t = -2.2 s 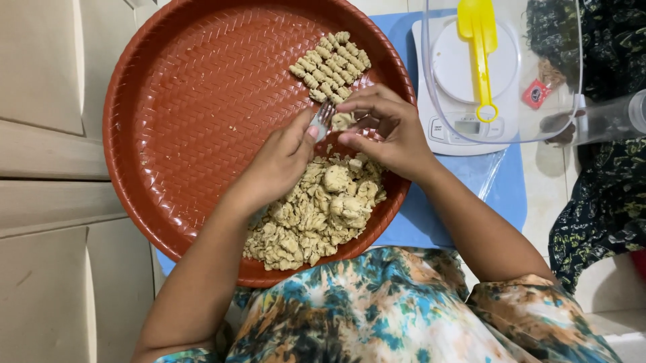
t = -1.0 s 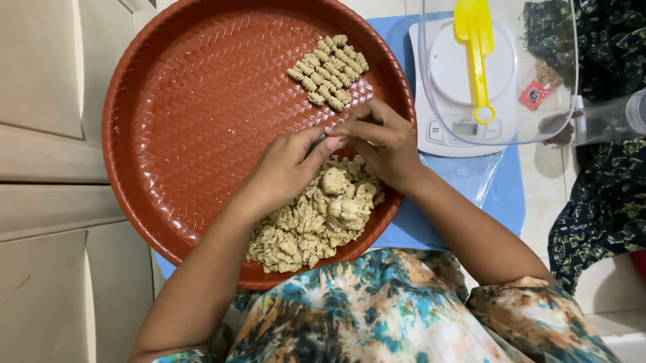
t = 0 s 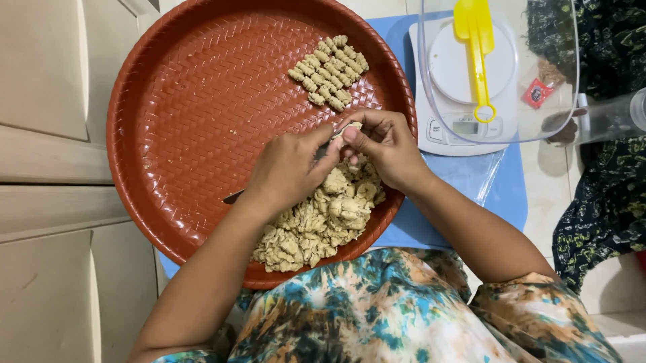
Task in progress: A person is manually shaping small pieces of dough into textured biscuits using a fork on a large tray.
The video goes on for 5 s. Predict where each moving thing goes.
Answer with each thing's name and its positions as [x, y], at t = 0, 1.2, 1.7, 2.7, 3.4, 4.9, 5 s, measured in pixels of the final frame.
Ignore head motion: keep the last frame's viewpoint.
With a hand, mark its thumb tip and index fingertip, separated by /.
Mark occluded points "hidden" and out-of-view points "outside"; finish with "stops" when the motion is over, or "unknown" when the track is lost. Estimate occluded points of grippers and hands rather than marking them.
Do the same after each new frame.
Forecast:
small dough piece (biscuit): [350, 128] [340, 132] [347, 132] [341, 137] [348, 149] [347, 137] [347, 141]
left hand: [338, 149]/[331, 154] [339, 153]/[323, 165] [338, 145]/[325, 162] [337, 153]/[319, 165] [347, 160]/[323, 177] [340, 144]/[311, 174] [343, 144]/[315, 173]
right hand: [341, 130]/[335, 129] [341, 130]/[342, 124] [346, 125]/[346, 119] [335, 139]/[340, 129] [357, 128]/[356, 145] [342, 142]/[344, 139] [345, 142]/[347, 142]

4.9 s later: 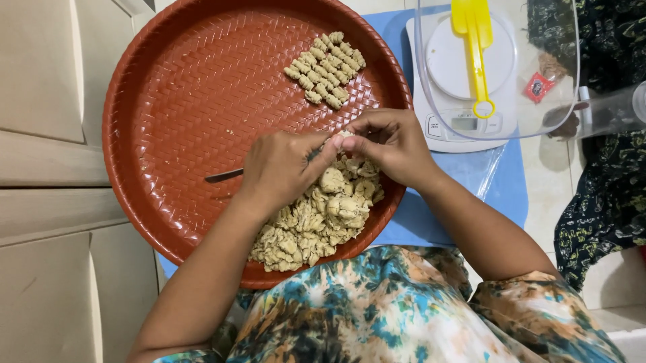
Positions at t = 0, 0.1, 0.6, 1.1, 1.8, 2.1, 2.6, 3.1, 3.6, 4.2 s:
metal fork: [313, 154] [313, 157] [232, 189] [230, 199] [327, 156] [317, 160] [236, 188] [231, 179] [232, 169] [224, 188]
small dough piece (biscuit): [342, 137] [343, 141] [336, 146] [343, 135] [341, 138] [338, 149] [344, 141] [333, 138] [340, 155] [328, 127]
left hand: [335, 144]/[307, 175] [338, 144]/[311, 174] [326, 159]/[330, 167] [324, 161]/[332, 158] [321, 146]/[334, 167] [339, 161]/[328, 172] [336, 158]/[331, 164] [340, 144]/[309, 174] [346, 158]/[312, 182] [320, 134]/[308, 164]
right hand: [337, 142]/[340, 139] [340, 142]/[343, 141] [336, 137]/[335, 133] [331, 139]/[329, 122] [355, 128]/[340, 112] [335, 142]/[337, 143] [342, 129]/[339, 133] [339, 131]/[342, 137] [348, 136]/[347, 152] [342, 170]/[342, 174]

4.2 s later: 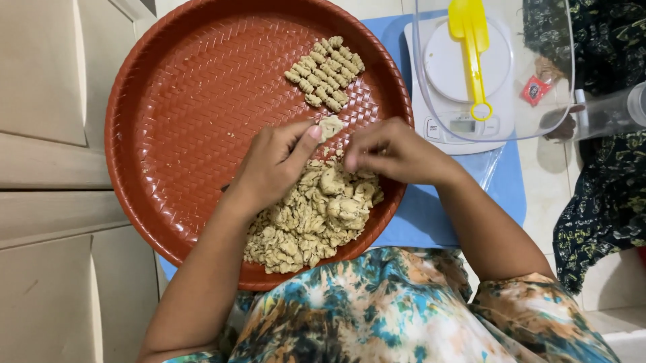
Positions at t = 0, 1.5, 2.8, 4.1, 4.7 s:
metal fork: [226, 188] [232, 187] [333, 140] stops
small dough piece (biscuit): [329, 127] [343, 143] [346, 116] stops
left hand: [321, 135]/[309, 164] [324, 167]/[341, 146] [329, 163]/[345, 158] [333, 154]/[347, 156] [335, 148]/[352, 147]
right hand: [342, 170]/[343, 174] [346, 120]/[344, 130] [341, 135]/[340, 129] [345, 123]/[343, 119] [341, 128]/[345, 117]

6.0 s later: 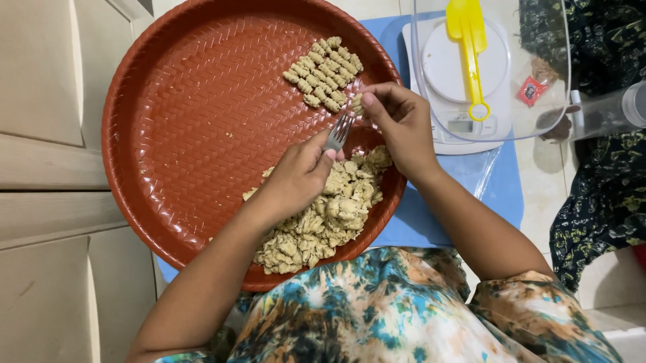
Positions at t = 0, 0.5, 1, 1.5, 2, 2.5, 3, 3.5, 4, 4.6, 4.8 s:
metal fork: [334, 141] [328, 139] [332, 143] [333, 144] [341, 150] [317, 121] [286, 103] [292, 111] [301, 119] [300, 130] [303, 134]
small dough piece (biscuit): [357, 104] [335, 123] [341, 125] [345, 120] [346, 122] [368, 98] [356, 81] [348, 96] stops
round dough lump: [334, 183] [334, 183] [334, 183] [334, 183] [334, 183] [334, 183] [334, 183] [334, 183] [332, 166] [335, 148] [341, 153]
left hand: [327, 162]/[344, 159] [328, 149]/[343, 151] [330, 161]/[346, 157] [330, 162]/[350, 152] [338, 169]/[353, 161] [314, 146]/[327, 142] [293, 116]/[303, 115] [293, 127]/[307, 126] [306, 137]/[314, 134] [331, 129]/[319, 144] [335, 142]/[321, 147]
right hand: [361, 95]/[357, 93] [339, 126]/[337, 121] [343, 122]/[341, 117] [340, 122]/[342, 107] [351, 115]/[345, 118] [376, 87]/[354, 106] [354, 86]/[353, 80] [355, 110]/[350, 96] [318, 178]/[317, 170] [323, 161]/[319, 142] [321, 166]/[326, 152]

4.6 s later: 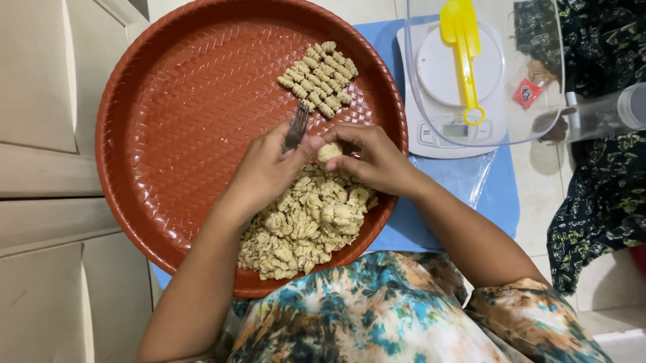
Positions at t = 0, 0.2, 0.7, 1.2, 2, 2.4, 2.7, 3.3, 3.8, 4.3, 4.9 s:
metal fork: [294, 136] [297, 140] [296, 137] [303, 135] [315, 162] [316, 168] [325, 172] [307, 135] [306, 140] [304, 142] [302, 148]
round dough lump: [329, 154] [335, 159] [318, 146] [323, 152] [323, 188] [316, 191] [320, 191] stops
small dough piece: hidden hidden hidden hidden hidden [377, 134] [367, 127] [332, 148] [329, 155] [329, 155] hidden
left hand: [324, 136]/[314, 149] [329, 149]/[315, 153] [320, 146]/[314, 156] [334, 158]/[324, 155] [334, 205]/[325, 196] [322, 210]/[319, 194] [319, 215]/[318, 192] [319, 149]/[315, 153] [319, 162]/[323, 158] [329, 154]/[324, 167] [316, 182]/[313, 184]
right hand: [317, 167]/[313, 147] [316, 172]/[320, 158] [318, 160]/[317, 125] [330, 158]/[334, 145] [336, 169]/[331, 182] [383, 107]/[371, 131] [374, 107]/[363, 123] [345, 132]/[336, 126] [323, 156]/[317, 145] [318, 159]/[320, 152] [346, 123]/[345, 122]

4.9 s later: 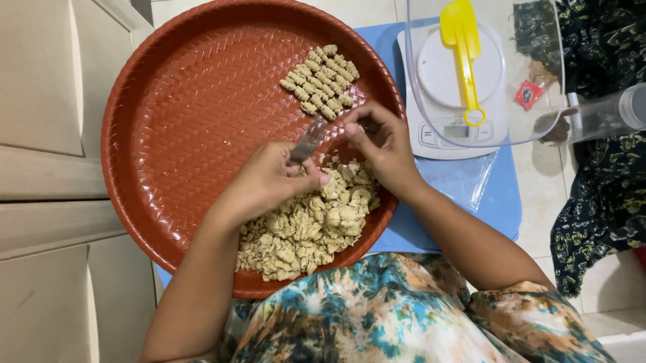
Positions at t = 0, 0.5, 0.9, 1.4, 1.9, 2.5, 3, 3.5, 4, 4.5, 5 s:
metal fork: [304, 149] [314, 154] [315, 163] [328, 175] [304, 150] [303, 140] [300, 138] [300, 136] [303, 139] [298, 132] [303, 142]
small dough piece: hidden hidden hidden [345, 131] [355, 123] [353, 128] [347, 130] [341, 132] [348, 136] [338, 137] [325, 152]
left hand: [318, 183]/[315, 185] [329, 198]/[321, 180] [328, 206]/[319, 194] [322, 205]/[318, 205] [320, 173]/[320, 167] [311, 149]/[307, 165] [304, 148]/[308, 161] [304, 153]/[307, 160] [305, 157]/[312, 159] [306, 140]/[312, 149] [320, 138]/[317, 139]
right hand: [347, 125]/[346, 124] [341, 122]/[335, 116] [341, 126]/[336, 125] [346, 120]/[344, 115] [345, 121]/[342, 111] [346, 123]/[334, 119] [340, 126]/[330, 118] [332, 136]/[329, 120] [337, 136]/[335, 135] [329, 143]/[331, 126] [319, 156]/[317, 137]

